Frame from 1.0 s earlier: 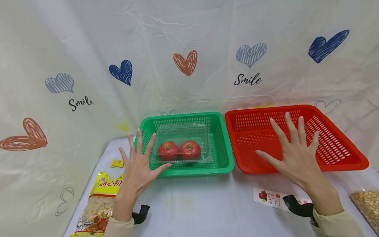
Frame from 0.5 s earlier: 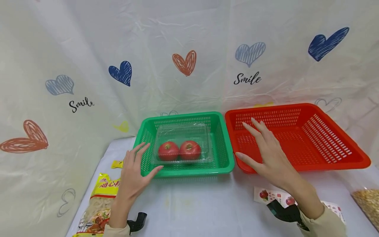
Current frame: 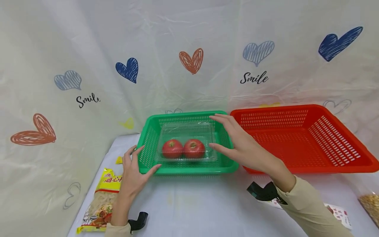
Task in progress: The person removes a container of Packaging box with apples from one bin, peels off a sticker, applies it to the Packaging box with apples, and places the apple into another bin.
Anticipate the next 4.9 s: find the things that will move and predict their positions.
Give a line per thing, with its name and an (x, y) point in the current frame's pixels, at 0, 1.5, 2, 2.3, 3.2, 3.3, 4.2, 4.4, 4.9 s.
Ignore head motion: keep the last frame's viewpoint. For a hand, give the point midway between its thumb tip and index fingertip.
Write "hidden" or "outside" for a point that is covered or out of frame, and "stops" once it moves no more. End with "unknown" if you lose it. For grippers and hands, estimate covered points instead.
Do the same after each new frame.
clear plastic box with two apples: (187, 142) (187, 141) (185, 140) (185, 140) (183, 140) (183, 140) (178, 139) (177, 139) (184, 136)
right hand: (216, 131) (211, 125) (208, 128) (207, 132) (204, 133) (204, 133) (200, 129) (200, 128) (211, 124)

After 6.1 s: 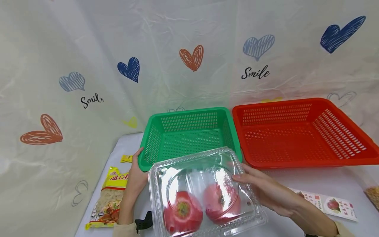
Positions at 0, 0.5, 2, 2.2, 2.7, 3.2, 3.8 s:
clear plastic box with two apples: (203, 194) (210, 211) (203, 203) stops
right hand: (239, 167) (242, 192) (235, 190) (236, 190) (235, 190) (245, 188) (284, 190)

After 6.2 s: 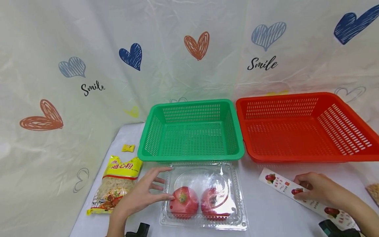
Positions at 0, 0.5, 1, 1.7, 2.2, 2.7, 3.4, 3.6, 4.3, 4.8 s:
white backing strip of fruit stickers: hidden (279, 184) (236, 146) (218, 138) (210, 139) (204, 140) (207, 149) (208, 151) (203, 161) (197, 155)
white fruit label sticker: hidden (257, 166) (230, 125) (216, 118) (208, 120) (202, 120) (206, 128) (207, 133) (208, 140) (213, 134)
left hand: (177, 183) (177, 182) (177, 182) (181, 159) (207, 142) (204, 139) (208, 142) (209, 143) (208, 149) (199, 149)

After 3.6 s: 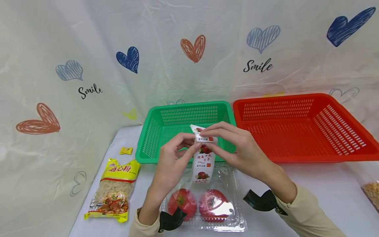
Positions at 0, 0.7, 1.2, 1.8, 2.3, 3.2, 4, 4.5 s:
white backing strip of fruit stickers: (204, 152) (200, 162) (195, 156) (164, 156) (141, 180) (146, 197) (150, 194) (131, 215)
white fruit label sticker: (203, 134) (204, 141) (209, 135) (211, 139) (210, 142) (208, 144) (207, 145) (206, 146)
left hand: (206, 144) (205, 151) (196, 151) (162, 153) (144, 177) (151, 188) (156, 184) (156, 183)
right hand: (210, 144) (212, 144) (222, 138) (228, 139) (226, 141) (224, 142) (223, 144) (221, 145)

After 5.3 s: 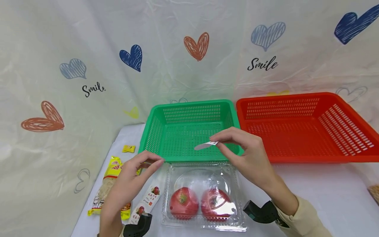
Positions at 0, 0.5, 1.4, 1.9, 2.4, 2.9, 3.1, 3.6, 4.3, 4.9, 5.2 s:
white fruit label sticker: (205, 145) (202, 147) (195, 147) (202, 165) (201, 179) (199, 187) (199, 188) (199, 189) (199, 189) (199, 187) (199, 185)
left hand: (168, 166) (196, 152) (194, 150) (201, 164) (201, 177) (199, 183) (199, 185) (200, 185) (200, 186) (199, 184) (198, 180)
right hand: (219, 145) (212, 149) (206, 158) (209, 162) (207, 175) (206, 184) (206, 186) (205, 188) (206, 188) (204, 184) (205, 180)

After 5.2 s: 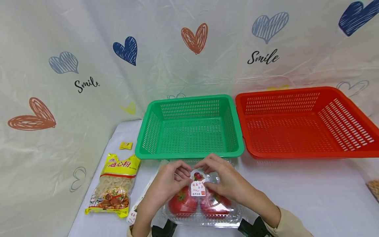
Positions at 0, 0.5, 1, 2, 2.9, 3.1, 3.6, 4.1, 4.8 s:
left hand: (197, 178) (196, 178) (198, 183) (198, 193) (193, 192) (186, 183) (170, 167) (172, 172) (176, 175)
right hand: (204, 178) (209, 184) (209, 182) (208, 194) (218, 183) (232, 180) (245, 177) (240, 175) (240, 181)

